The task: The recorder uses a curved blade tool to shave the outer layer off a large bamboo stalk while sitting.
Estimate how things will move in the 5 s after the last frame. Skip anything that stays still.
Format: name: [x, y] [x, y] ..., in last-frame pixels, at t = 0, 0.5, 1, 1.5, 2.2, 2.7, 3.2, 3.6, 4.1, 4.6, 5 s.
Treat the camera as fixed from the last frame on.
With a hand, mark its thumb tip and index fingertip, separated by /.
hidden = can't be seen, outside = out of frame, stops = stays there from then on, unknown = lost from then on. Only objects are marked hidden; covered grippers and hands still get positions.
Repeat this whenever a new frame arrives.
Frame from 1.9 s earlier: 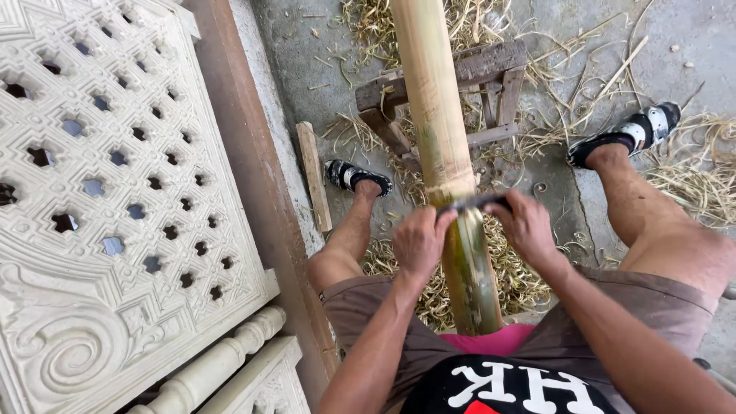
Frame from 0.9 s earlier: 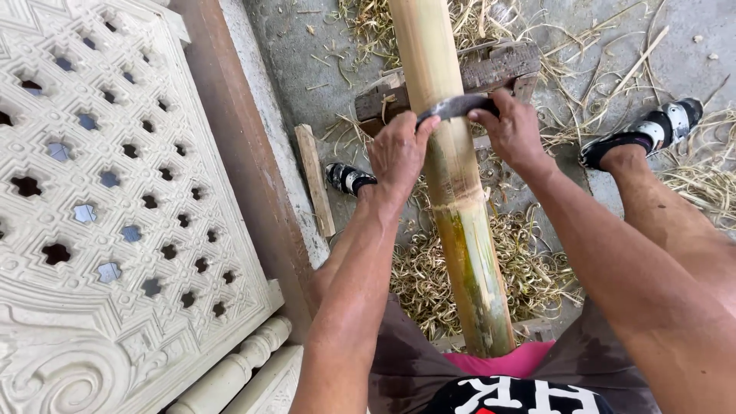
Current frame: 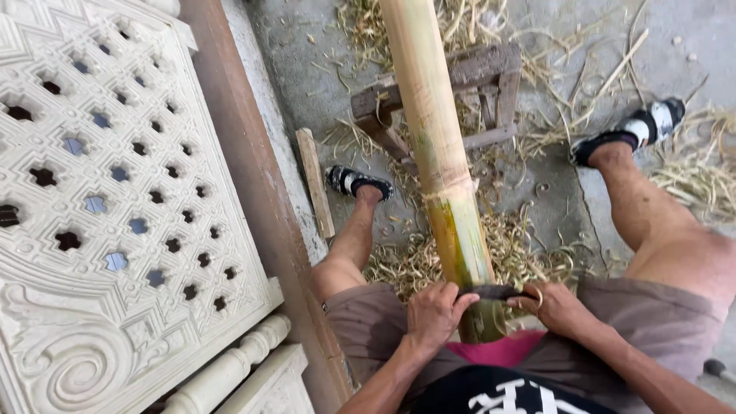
curved blade knife: [492, 292] [442, 92] [465, 156] [490, 278] [476, 218] [473, 223] [483, 290] [444, 165] [423, 102] [445, 195] [457, 259]
left hand: [473, 287]/[449, 294] [423, 109]/[404, 124] [443, 172]/[425, 184] [479, 287]/[457, 296] [458, 233]/[439, 245] [453, 242]/[435, 255] [460, 291]/[438, 298] [419, 180]/[408, 194] [400, 121]/[390, 133] [424, 215]/[408, 223] [431, 268]/[415, 271]
right hand: [518, 286]/[518, 284] [458, 101]/[467, 100] [481, 160]/[493, 161] [512, 285]/[516, 283] [495, 219]/[507, 221] [496, 233]/[506, 231] [509, 294]/[524, 293] [468, 166]/[484, 170] [450, 102]/[472, 105] [469, 201]/[495, 204] [488, 261]/[508, 265]

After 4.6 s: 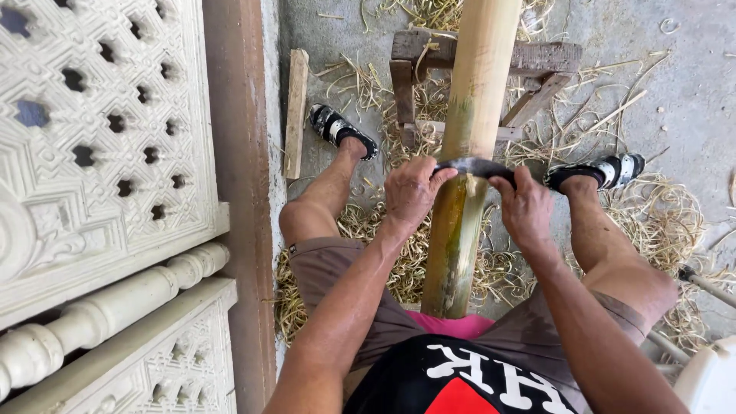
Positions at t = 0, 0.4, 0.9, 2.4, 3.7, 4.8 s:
curved blade knife: [477, 167] [458, 232] [487, 63] [483, 74] [480, 62] [451, 242]
left hand: [456, 178]/[432, 182] [439, 232]/[416, 232] [465, 74]/[443, 80] [459, 82]/[438, 91] [455, 71]/[436, 81] [428, 233]/[407, 235]
right hand: [494, 180]/[513, 191] [481, 242]/[494, 251] [508, 76]/[526, 87] [507, 85]/[523, 96] [502, 76]/[519, 85] [470, 253]/[486, 262]

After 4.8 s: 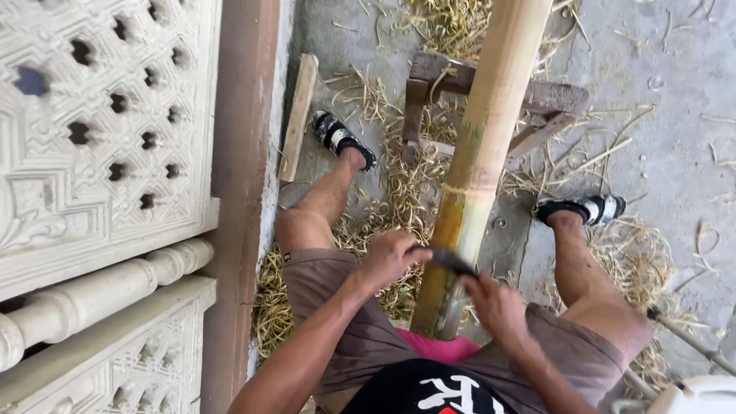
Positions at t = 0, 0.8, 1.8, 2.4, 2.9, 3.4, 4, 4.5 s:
curved blade knife: [451, 262] [485, 154] [484, 176] [511, 122] [482, 242] [499, 197] [469, 298] [481, 242]
left hand: [431, 251]/[408, 251] [463, 160]/[442, 162] [461, 177]/[440, 185] [488, 124]/[466, 124] [462, 241]/[441, 240] [474, 206]/[456, 206] [452, 301]/[431, 298] [457, 250]/[438, 247]
right hand: [467, 275]/[481, 285] [509, 169]/[525, 187] [510, 186]/[518, 198] [528, 134]/[541, 145] [503, 250]/[509, 259] [514, 211]/[526, 220] [486, 310]/[492, 315] [499, 255]/[513, 262]

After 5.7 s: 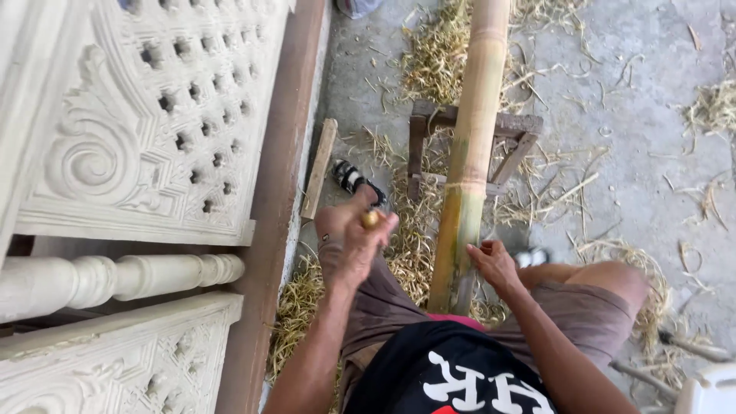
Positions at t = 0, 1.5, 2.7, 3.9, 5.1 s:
curved blade knife: [377, 207] [392, 149] [460, 94] [450, 204] [465, 164]
large bamboo stalk: [469, 163] [450, 157] [451, 172] stops
left hand: [391, 220]/[380, 219] [394, 189]/[383, 186] [443, 99]/[429, 114] [432, 203]/[416, 214] [448, 168]/[428, 178]
right hand: [471, 245]/[487, 244] [428, 207]/[466, 204] [476, 104]/[484, 109] [468, 204]/[477, 214] [476, 170]/[492, 181]

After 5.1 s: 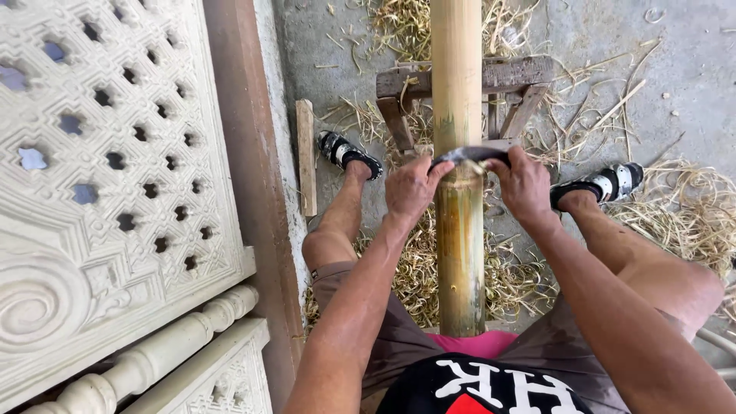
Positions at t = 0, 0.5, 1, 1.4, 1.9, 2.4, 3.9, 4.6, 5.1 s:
curved blade knife: [471, 154] [467, 274] [469, 71] [475, 102] [480, 166] [475, 268] [474, 182] [476, 111] [472, 98]
left hand: [449, 168]/[427, 179] [448, 271]/[419, 276] [453, 80]/[430, 97] [459, 112]/[436, 124] [463, 180]/[440, 192] [463, 272]/[437, 273] [457, 189]/[438, 202] [454, 123]/[431, 137] [453, 103]/[431, 116]
right hand: [488, 160]/[510, 166] [487, 278]/[503, 286] [485, 75]/[501, 84] [488, 106]/[508, 115] [490, 172]/[511, 176] [491, 274]/[502, 278] [490, 185]/[507, 190] [492, 118]/[493, 122] [484, 103]/[497, 112]

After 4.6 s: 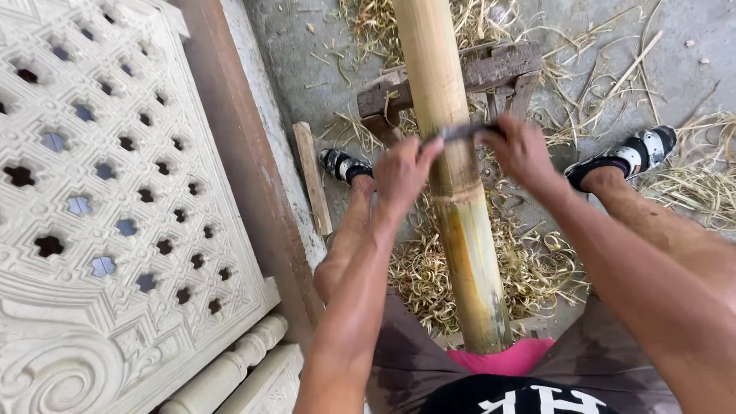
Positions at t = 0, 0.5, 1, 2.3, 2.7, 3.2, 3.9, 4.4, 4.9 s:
curved blade knife: [462, 131] [456, 119] [475, 198] [458, 130] [470, 179] [485, 287] [478, 206] [491, 302] [472, 211]
left hand: [440, 149]/[420, 166] [434, 130]/[416, 145] [455, 217]/[434, 230] [436, 147]/[420, 159] [451, 196]/[429, 208] [469, 299]/[448, 310] [460, 227]/[440, 237] [480, 314]/[457, 319] [458, 229]/[436, 239]
right hand: [481, 136]/[486, 137] [470, 122]/[488, 126] [492, 205]/[507, 207] [481, 133]/[494, 135] [490, 184]/[503, 179] [514, 286]/[524, 286] [494, 210]/[504, 207] [513, 306]/[524, 304] [491, 217]/[508, 215]

